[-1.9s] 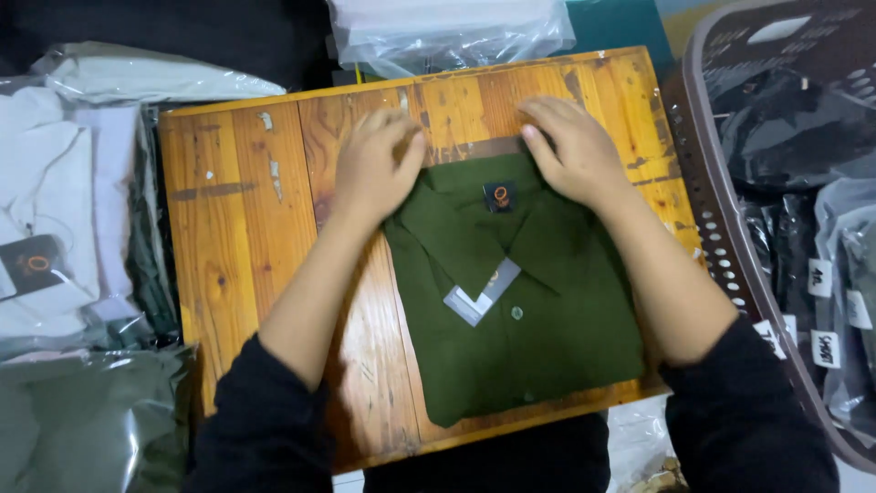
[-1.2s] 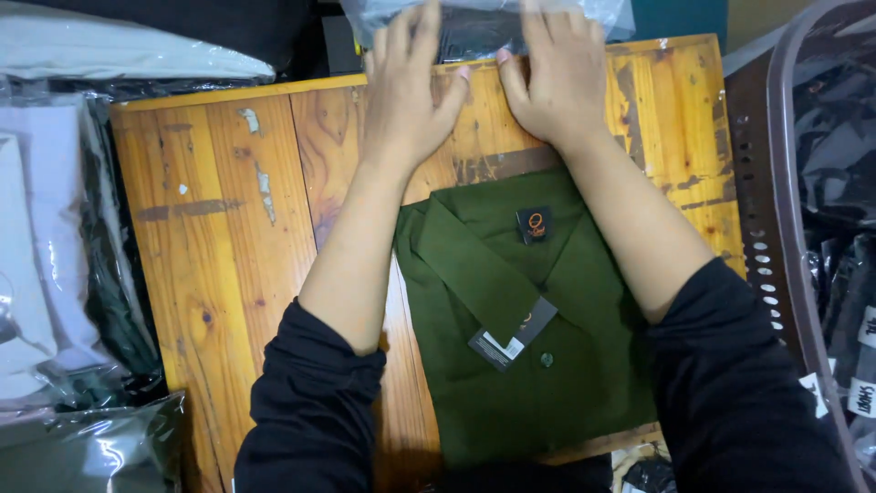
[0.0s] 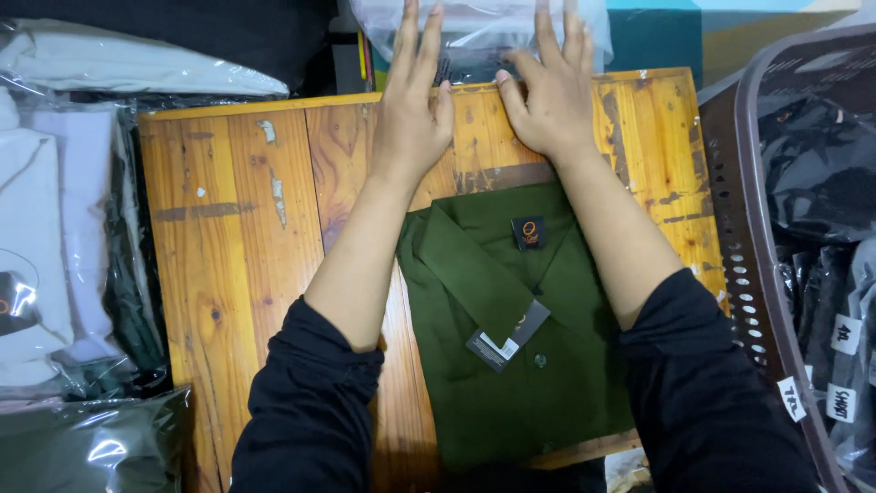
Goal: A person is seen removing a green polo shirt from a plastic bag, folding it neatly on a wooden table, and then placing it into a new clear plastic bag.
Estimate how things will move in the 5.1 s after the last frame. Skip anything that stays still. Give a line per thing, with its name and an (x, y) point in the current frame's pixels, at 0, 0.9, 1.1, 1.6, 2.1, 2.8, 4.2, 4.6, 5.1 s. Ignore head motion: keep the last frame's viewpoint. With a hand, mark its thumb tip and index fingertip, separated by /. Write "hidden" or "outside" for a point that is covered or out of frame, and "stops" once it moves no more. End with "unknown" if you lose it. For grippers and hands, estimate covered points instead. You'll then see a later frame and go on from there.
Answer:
clear plastic bag: (486, 34) (500, 156) (488, 251) (491, 419) (504, 412) (487, 463) (333, 394) (290, 419) (288, 294)
left hand: (439, 81)/(438, 11) (422, 243)/(437, 229) (422, 349)/(433, 335) outside/(392, 411) outside/(431, 433) (378, 382)/(364, 360) (110, 431)/(82, 411) outside (353, 486)/(345, 463)
right hand: (501, 72)/(505, 64) (580, 259)/(573, 251) (575, 345)/(559, 341) outside (508, 292)/(502, 266) (494, 342)/(490, 349) (510, 482)/(506, 410) (390, 359)/(417, 310) (397, 300)/(387, 275)

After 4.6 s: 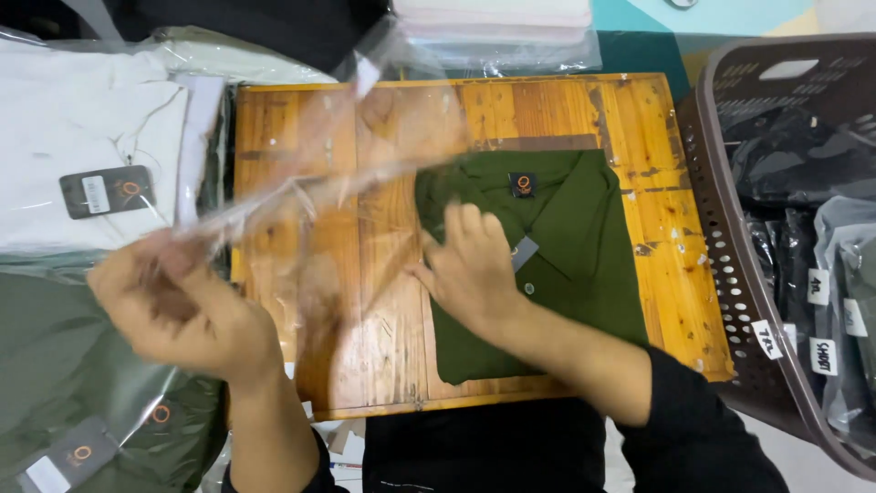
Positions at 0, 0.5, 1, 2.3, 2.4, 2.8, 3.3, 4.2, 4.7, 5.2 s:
folded green polo shirt: (531, 264) (531, 264) (530, 262) (593, 311) (575, 309) (558, 317) (539, 331) (549, 287) (546, 274) (544, 269)
clear plastic bag: (328, 205) (330, 191) (339, 201) (373, 155) (376, 141) (385, 146) (440, 144) (461, 162) (455, 175) (452, 176)
left hand: (161, 247)/(166, 245) (363, 313)/(358, 300) (401, 323)/(388, 264) (458, 213)/(460, 190) (473, 225)/(466, 184) (464, 221)/(473, 194) (472, 219)/(489, 190) (497, 264)/(504, 215) (408, 229)/(413, 199) (412, 315)/(412, 284)
right hand: (402, 271)/(427, 236) (412, 231)/(405, 214) (608, 235)/(633, 232) (648, 253)/(651, 238) (619, 248)/(618, 231) (571, 207)/(576, 204) (520, 238)/(512, 224) (564, 191)/(579, 184) (487, 311)/(494, 297) (449, 326)/(439, 311)

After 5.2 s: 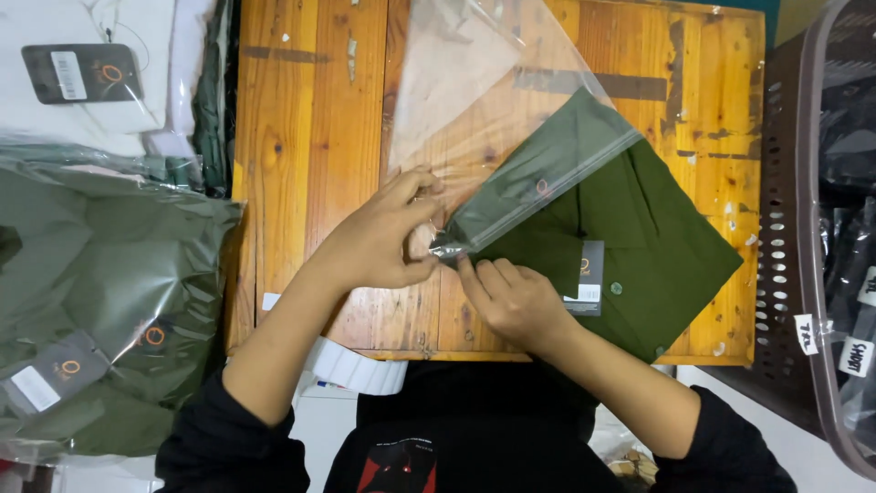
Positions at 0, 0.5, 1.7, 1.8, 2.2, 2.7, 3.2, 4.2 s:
folded green polo shirt: (589, 233) (587, 229) (582, 233) (579, 230) (574, 226) (571, 220) (568, 232) (561, 267)
clear plastic bag: (500, 110) (501, 99) (511, 99) (511, 98) (513, 102) (509, 109) (498, 105) (564, 122)
left hand: (431, 264)/(436, 230) (431, 241)/(424, 240) (435, 239)/(425, 248) (433, 237)/(424, 246) (430, 229)/(427, 225) (435, 234)/(431, 234) (450, 254)/(448, 251) (468, 183)/(469, 158)
right hand: (471, 281)/(462, 263) (473, 263)/(469, 249) (458, 278)/(439, 243) (457, 269)/(438, 237) (450, 275)/(451, 236) (437, 247)/(425, 197) (613, 148)/(612, 135) (668, 236)/(658, 225)

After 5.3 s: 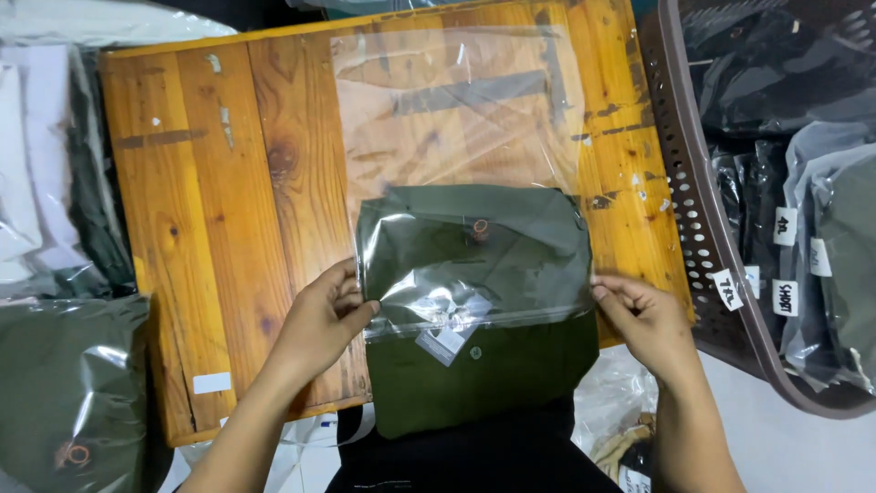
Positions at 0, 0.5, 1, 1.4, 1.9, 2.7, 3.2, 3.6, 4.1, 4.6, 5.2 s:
folded green polo shirt: (476, 304) (470, 299) (469, 302) (472, 307) (471, 305) (495, 354) (486, 354) (482, 356) (481, 370) (464, 352) (476, 311)
clear plastic bag: (465, 178) (445, 176) (446, 180) (446, 180) (446, 180) (410, 217) (398, 247) (415, 264) (440, 285) (444, 303) (496, 283)
left hand: (371, 312)/(370, 265) (378, 323)/(349, 270) (398, 417)/(377, 390) (440, 440)/(439, 401) outside/(456, 440) (348, 318)/(415, 279) (351, 330)/(423, 295) (377, 321)/(448, 296) (374, 312)/(426, 298) (377, 318)/(432, 309) (380, 320)/(436, 316)
right hand: (597, 290)/(587, 278) (596, 318)/(599, 299) (569, 367)/(562, 347) (566, 389)/(579, 361) (489, 409)/(492, 380) (587, 420)/(586, 411) (594, 423)/(591, 418) (580, 432)/(571, 420) (585, 461)/(572, 452) (556, 421)/(547, 418) (558, 425)/(553, 385)

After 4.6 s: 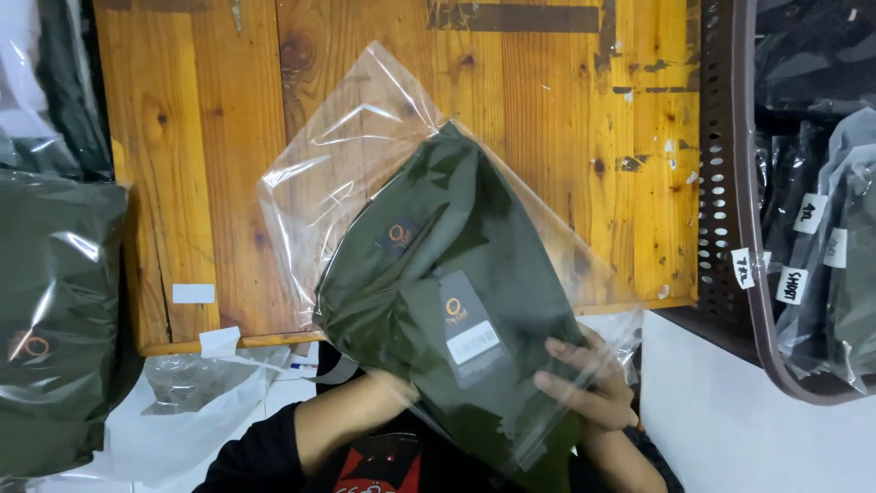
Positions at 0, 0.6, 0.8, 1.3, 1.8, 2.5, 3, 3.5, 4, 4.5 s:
folded green polo shirt: (458, 301) (478, 261) (467, 254) (433, 213) (430, 188) (477, 195) (442, 152) stops
clear plastic bag: (438, 253) (496, 240) (491, 241) (461, 227) (486, 205) (490, 202) (456, 171) stops
left hand: (367, 258)/(424, 258) (369, 261)/(428, 266) (372, 263)/(431, 269) (397, 277)/(484, 295) (411, 291)/(502, 324) (395, 252)/(380, 169) (482, 308)/(470, 233) (526, 321)/(517, 338) (535, 327)/(529, 333) (528, 331)/(526, 333)
right hand: (550, 377)/(542, 373) (555, 380)/(555, 341) (531, 350)/(529, 333) (481, 345)/(462, 296) (511, 283)/(484, 265) (526, 337)/(510, 268) (515, 274)/(525, 190) (488, 243)/(500, 168) (457, 147)/(504, 82) (412, 225)/(410, 134)

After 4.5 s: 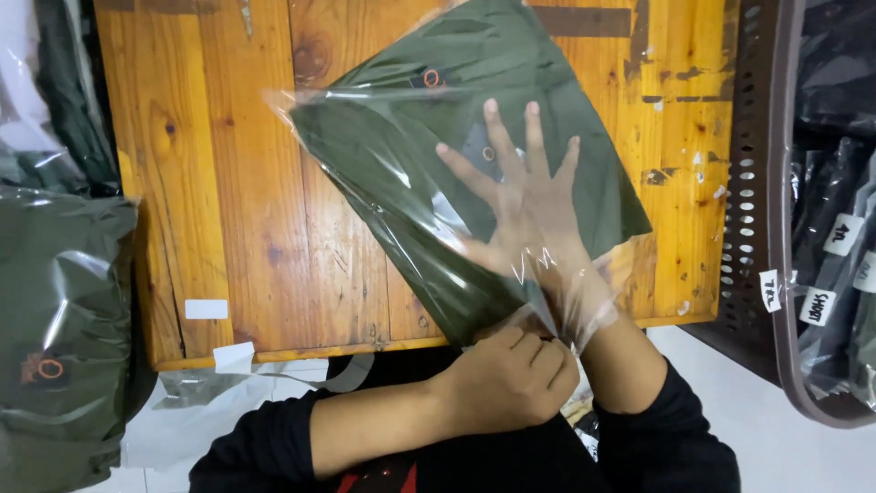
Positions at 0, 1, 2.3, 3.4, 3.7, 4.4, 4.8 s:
folded green polo shirt: (472, 164) (501, 163) (492, 132) (486, 126) (485, 127) (489, 135) (489, 135)
clear plastic bag: (472, 178) (501, 176) (495, 158) (490, 161) (487, 160) (489, 169) (489, 169)
left hand: (561, 354)/(558, 355) (506, 342)/(541, 314) (502, 324)/(504, 303) (511, 325)/(484, 269) (510, 335)/(472, 260) (472, 384)/(448, 309) (462, 133)/(414, 58)
right hand: (437, 237)/(437, 144) (500, 220)/(511, 156) (463, 234)/(450, 189) (496, 260)/(544, 195) (490, 257)/(576, 202) (483, 370)/(504, 316) (579, 100)/(603, 30)

